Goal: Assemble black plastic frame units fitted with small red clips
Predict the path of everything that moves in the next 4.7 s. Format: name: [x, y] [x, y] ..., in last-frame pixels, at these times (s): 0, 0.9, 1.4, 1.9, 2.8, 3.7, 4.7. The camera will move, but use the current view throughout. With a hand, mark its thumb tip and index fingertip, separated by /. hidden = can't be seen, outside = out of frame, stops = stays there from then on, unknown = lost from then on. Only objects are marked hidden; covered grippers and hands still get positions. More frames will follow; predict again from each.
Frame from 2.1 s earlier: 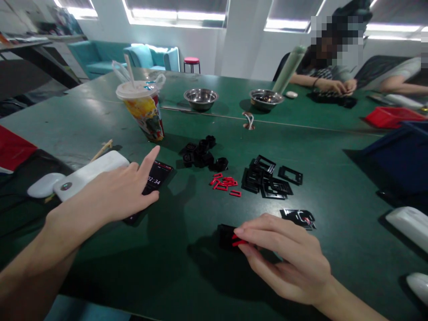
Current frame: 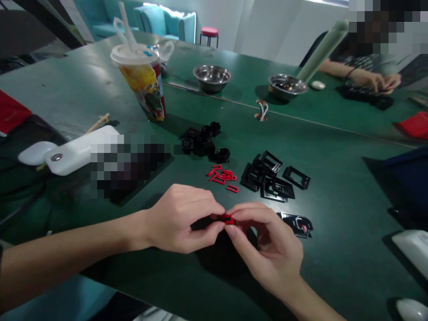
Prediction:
small red clip: [228, 219] [234, 234] [245, 233] [244, 230] [230, 242] [227, 241] [225, 237]
black plastic frame: [221, 223] [223, 235] [226, 229] [226, 227] [222, 232] stops
left hand: [220, 221]/[225, 222] [232, 254]/[227, 231] [223, 236]/[219, 223] [220, 231]/[218, 220] [221, 241]/[220, 223] [220, 234]/[219, 225] [219, 231]/[217, 228]
right hand: [232, 225]/[233, 219] [237, 235]/[237, 233] [244, 233]/[243, 230] [245, 234]/[245, 227] [236, 244]/[231, 241] [233, 242]/[226, 240] [231, 240]/[224, 237]

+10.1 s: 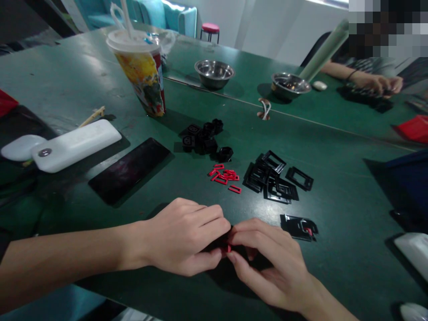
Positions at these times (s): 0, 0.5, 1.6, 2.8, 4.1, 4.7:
small red clip: [229, 247] [228, 245] [231, 240] [230, 236] [219, 211] hidden
black plastic frame: [223, 242] [222, 240] [223, 237] [221, 236] [212, 213] [210, 211]
left hand: [221, 243]/[220, 238] [220, 242]/[218, 237] [220, 242]/[220, 235] [223, 242]/[221, 234] [220, 241]/[220, 229] [220, 240]/[219, 227]
right hand: [234, 251]/[230, 249] [232, 249]/[228, 245] [236, 247]/[228, 244] [237, 242]/[228, 242] [244, 244]/[227, 246] [244, 244]/[226, 245]

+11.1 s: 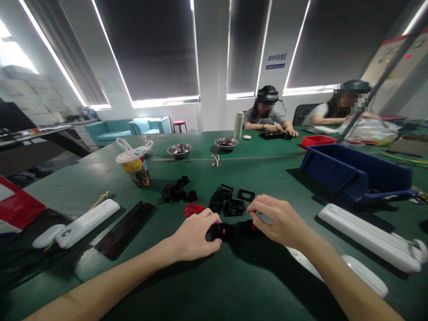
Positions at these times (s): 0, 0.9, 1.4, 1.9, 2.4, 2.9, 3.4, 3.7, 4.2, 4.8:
small red clip: [224, 231] [234, 228] [243, 226] [242, 226] [242, 224] [238, 223] [234, 222] stops
black plastic frame: [221, 232] [230, 229] [240, 228] [240, 227] [241, 226] [239, 224] stops
black plastic frame with red clip: [251, 228] [255, 227] [263, 226] [264, 226] [264, 224] [262, 224] [260, 223] [259, 223] stops
left hand: [217, 240]/[219, 230] [229, 236]/[231, 226] [238, 235]/[240, 224] [240, 235]/[240, 221] [243, 235]/[239, 221] [239, 234]/[237, 220] [232, 240]/[233, 219] [204, 236]/[207, 234] [182, 227]/[177, 234] [183, 230]/[175, 239]
right hand: [253, 211]/[250, 217] [258, 232]/[249, 223] [263, 232]/[253, 224] [259, 233]/[249, 223] [252, 233]/[248, 224] [252, 232]/[247, 221] [250, 232]/[246, 221] [247, 230]/[246, 221] [249, 206]/[252, 210] [248, 205]/[269, 223]

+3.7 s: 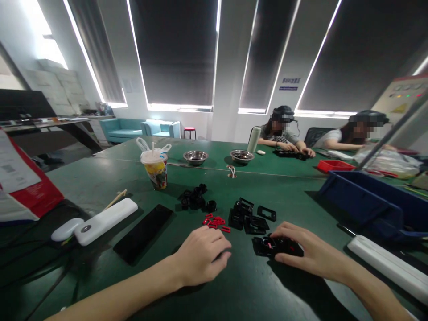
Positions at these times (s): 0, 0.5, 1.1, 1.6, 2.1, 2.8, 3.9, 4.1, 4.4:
left hand: [228, 253]/[230, 251] [202, 240]/[197, 246] [202, 242]/[194, 251] [201, 240]/[193, 249] [199, 233]/[189, 243] [200, 235]/[190, 243] stops
right hand: [273, 254]/[270, 242] [278, 228]/[279, 232] [281, 227]/[306, 251] [270, 209]/[291, 227] [263, 218]/[262, 216] [267, 225]/[262, 227] [267, 228]/[263, 229] stops

